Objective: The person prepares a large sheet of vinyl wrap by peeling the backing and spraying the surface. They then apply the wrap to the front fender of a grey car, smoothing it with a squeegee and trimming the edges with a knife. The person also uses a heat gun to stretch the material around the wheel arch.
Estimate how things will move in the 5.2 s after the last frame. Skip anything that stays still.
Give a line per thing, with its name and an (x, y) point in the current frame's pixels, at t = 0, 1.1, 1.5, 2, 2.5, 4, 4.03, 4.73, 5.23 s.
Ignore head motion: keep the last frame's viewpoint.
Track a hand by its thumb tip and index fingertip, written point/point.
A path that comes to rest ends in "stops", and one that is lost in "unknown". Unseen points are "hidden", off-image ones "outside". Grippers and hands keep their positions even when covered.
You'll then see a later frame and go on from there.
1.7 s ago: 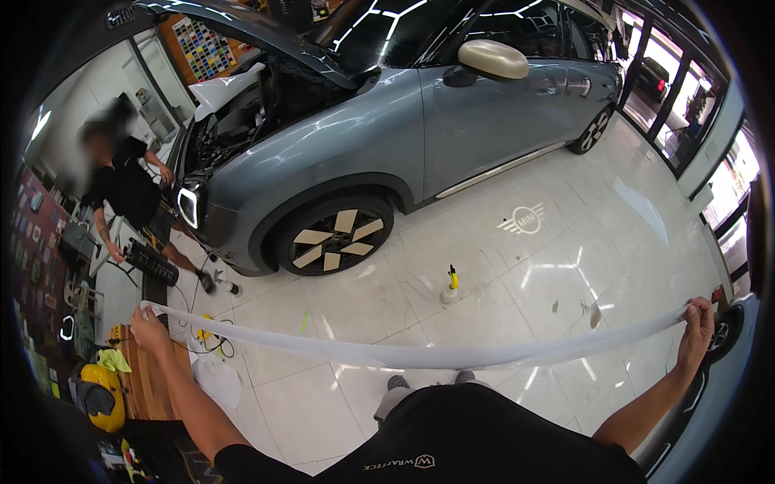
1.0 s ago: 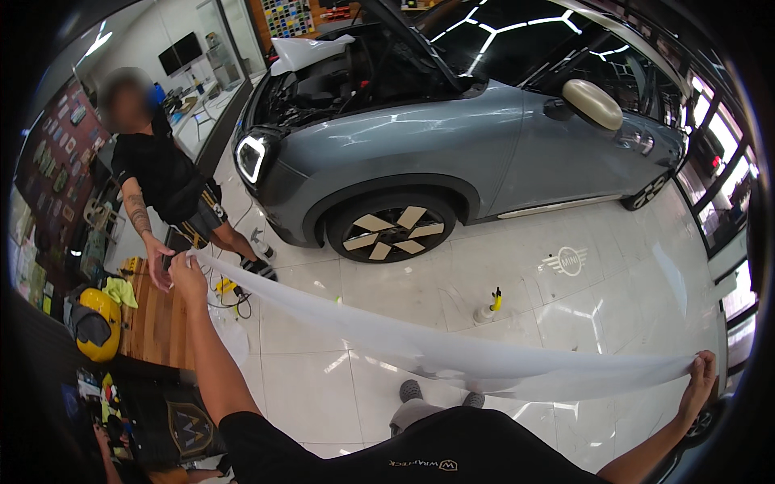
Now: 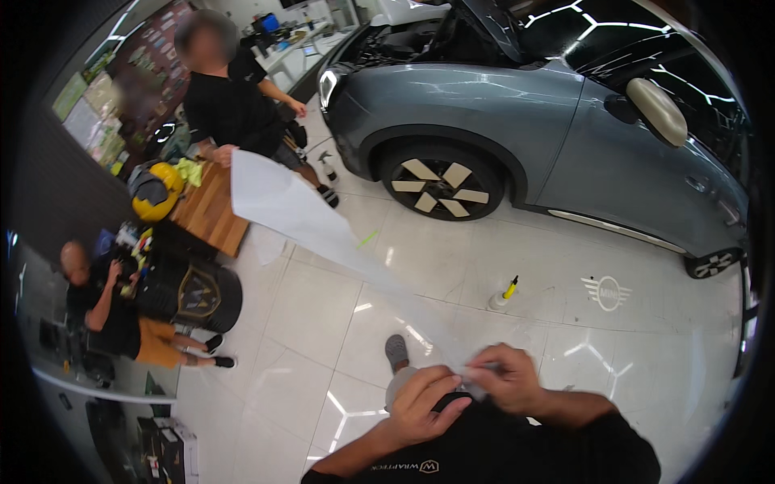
translucent vinyl wrap sheet: (345, 248) (310, 444) (326, 415) (317, 396) (334, 377) (308, 342) (304, 344) (267, 348) (260, 380)
left hand: (465, 396)/(455, 384) outside outside outside outside outside outside outside outside
right hand: (469, 374)/(472, 365) outside outside outside outside/(356, 482) (345, 330)/(338, 328) (344, 321)/(338, 318) (271, 157)/(272, 156) (258, 123)/(259, 121)

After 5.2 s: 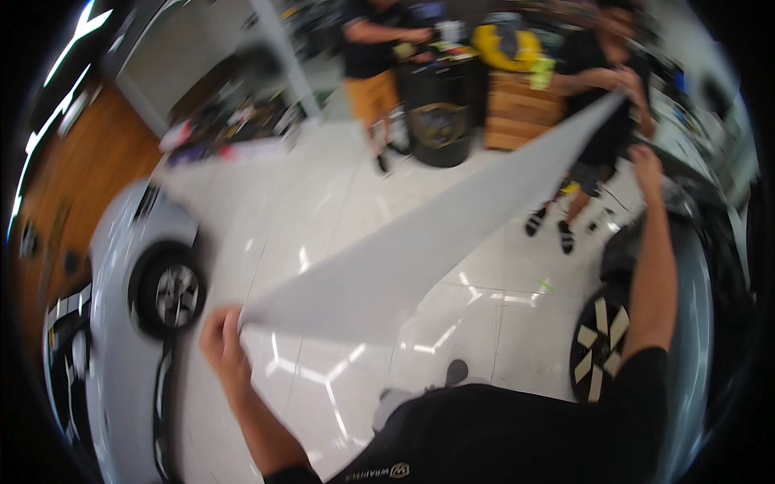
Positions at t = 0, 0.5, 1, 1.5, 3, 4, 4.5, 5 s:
translucent vinyl wrap sheet: (418, 248) (426, 229) (447, 222) (452, 226) (484, 248) (452, 214) (449, 194) (403, 232)
white backing liner: hidden hidden hidden hidden hidden (628, 128) (600, 138) (545, 245)
left hand: (234, 307)/(241, 308) (223, 300)/(227, 298) (219, 300)/(219, 287) (228, 303)/(232, 297) (233, 282)/(237, 271) (184, 330)/(180, 319) (162, 308)/(160, 296) (149, 250)/(164, 244)
right hand: (639, 153)/(639, 151) (641, 142)/(642, 140) (653, 150)/(654, 150) (651, 160)/(652, 161) (500, 448)/(498, 448) (637, 144)/(645, 131) (620, 190)/(620, 187) (535, 377)/(537, 370)

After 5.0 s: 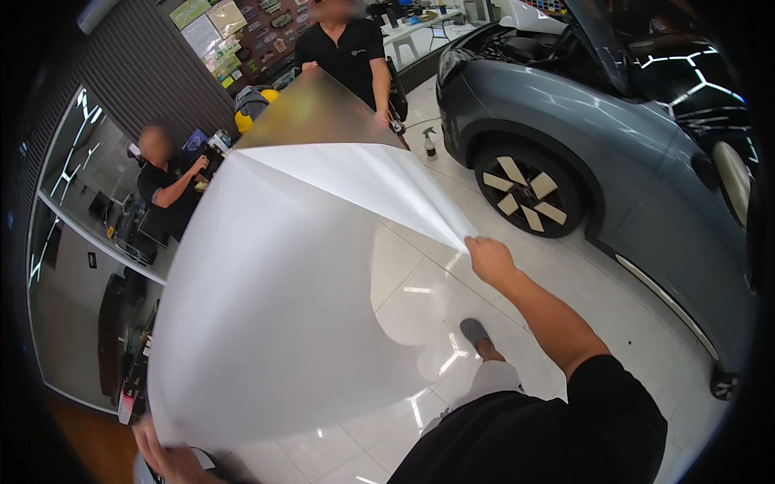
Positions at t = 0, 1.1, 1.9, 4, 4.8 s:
translucent vinyl wrap sheet: (272, 272) (306, 246) (299, 180) hidden (312, 207)
white backing liner: (369, 188) (427, 394) (483, 373) hidden hidden
spray bottle with yellow head: (549, 321) (549, 321) (549, 321) (554, 312) (503, 127)
left hand: (145, 428)/(151, 417) (69, 158)/(76, 154) (88, 87)/(99, 80) unknown
right hand: (479, 251)/(474, 247) outside/(620, 476) (508, 432)/(507, 418) (548, 314)/(555, 308) (472, 120)/(467, 112)

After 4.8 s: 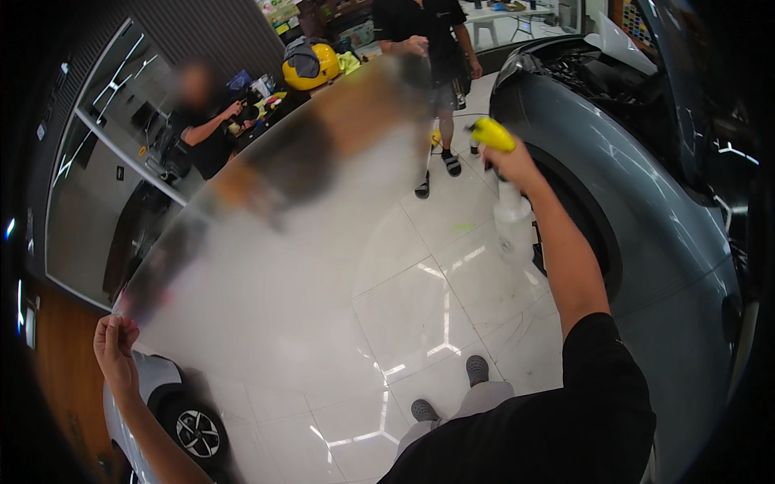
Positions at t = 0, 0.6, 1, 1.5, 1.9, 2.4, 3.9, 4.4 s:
translucent vinyl wrap sheet: (279, 218) (254, 277) (250, 345) (286, 319) (359, 331) (526, 395) (687, 336) (665, 265)
spray bottle with yellow head: (506, 188) (442, 342) (413, 427) (443, 403) (491, 278) (611, 311) (550, 416) (550, 416)
left hand: (113, 320)/(119, 322) (137, 338)/(146, 339) (138, 354)/(147, 348) (129, 393)/(137, 387) (192, 441)/(202, 435) (460, 482)/(451, 469) (689, 353)/(690, 348) (715, 326)/(718, 314)
right hand: (482, 159)/(482, 147) (410, 315)/(406, 294) (386, 405)/(386, 377) (415, 379)/(415, 360) (478, 224)/(490, 202) (614, 284)/(630, 266) (587, 398)/(601, 390) (715, 318)/(714, 318)

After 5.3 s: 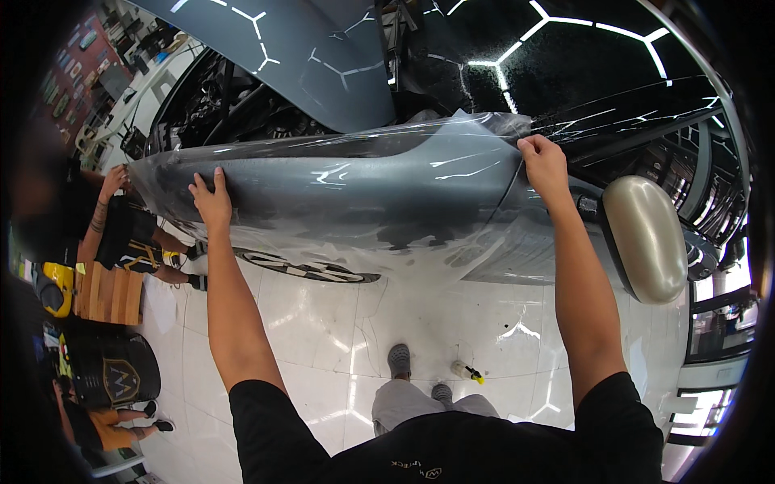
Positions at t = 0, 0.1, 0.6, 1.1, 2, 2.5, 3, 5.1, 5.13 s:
translucent vinyl wrap sheet: (351, 194) (345, 192) (328, 197) (371, 193) (334, 190) (346, 190) (366, 180) (294, 212) (295, 214)
left hand: (217, 169)/(194, 174) (214, 169)/(191, 175) (249, 166)/(229, 152) (428, 137)/(421, 115) (386, 156)/(389, 144) (325, 141)/(323, 129) (306, 129)/(308, 128) (188, 180)/(173, 191) (188, 182)/(174, 192)
right hand: (522, 141)/(523, 145) (518, 132)/(520, 138) (468, 170)/(474, 141) (463, 170)/(476, 143) (460, 179)/(471, 147) (456, 180)/(467, 148) (452, 178)/(467, 146) (471, 160)/(480, 130) (469, 160)/(478, 130)

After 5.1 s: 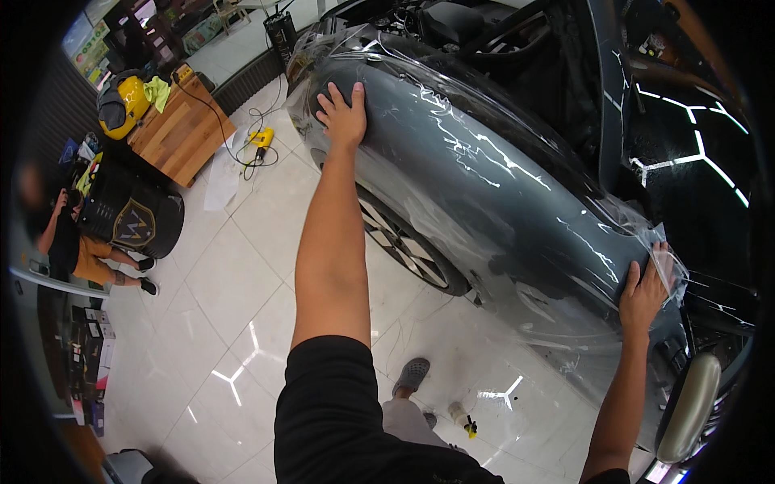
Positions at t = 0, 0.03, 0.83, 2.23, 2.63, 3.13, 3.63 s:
translucent vinyl wrap sheet: (478, 200) (477, 202) (441, 142) (547, 209) (573, 232) (578, 238) (579, 244)
left hand: (364, 85)/(332, 85) (362, 87)/(331, 86) (327, 50)/(313, 50) (623, 274)/(644, 250) (651, 253)/(668, 235) (622, 292)/(650, 271) (565, 231)/(577, 195)
right hand: (641, 263)/(661, 243) (640, 262)/(659, 243) (650, 291)/(670, 270) (680, 249)/(684, 237) (646, 321)/(659, 305) (628, 322)/(650, 308) (624, 287)/(649, 273)

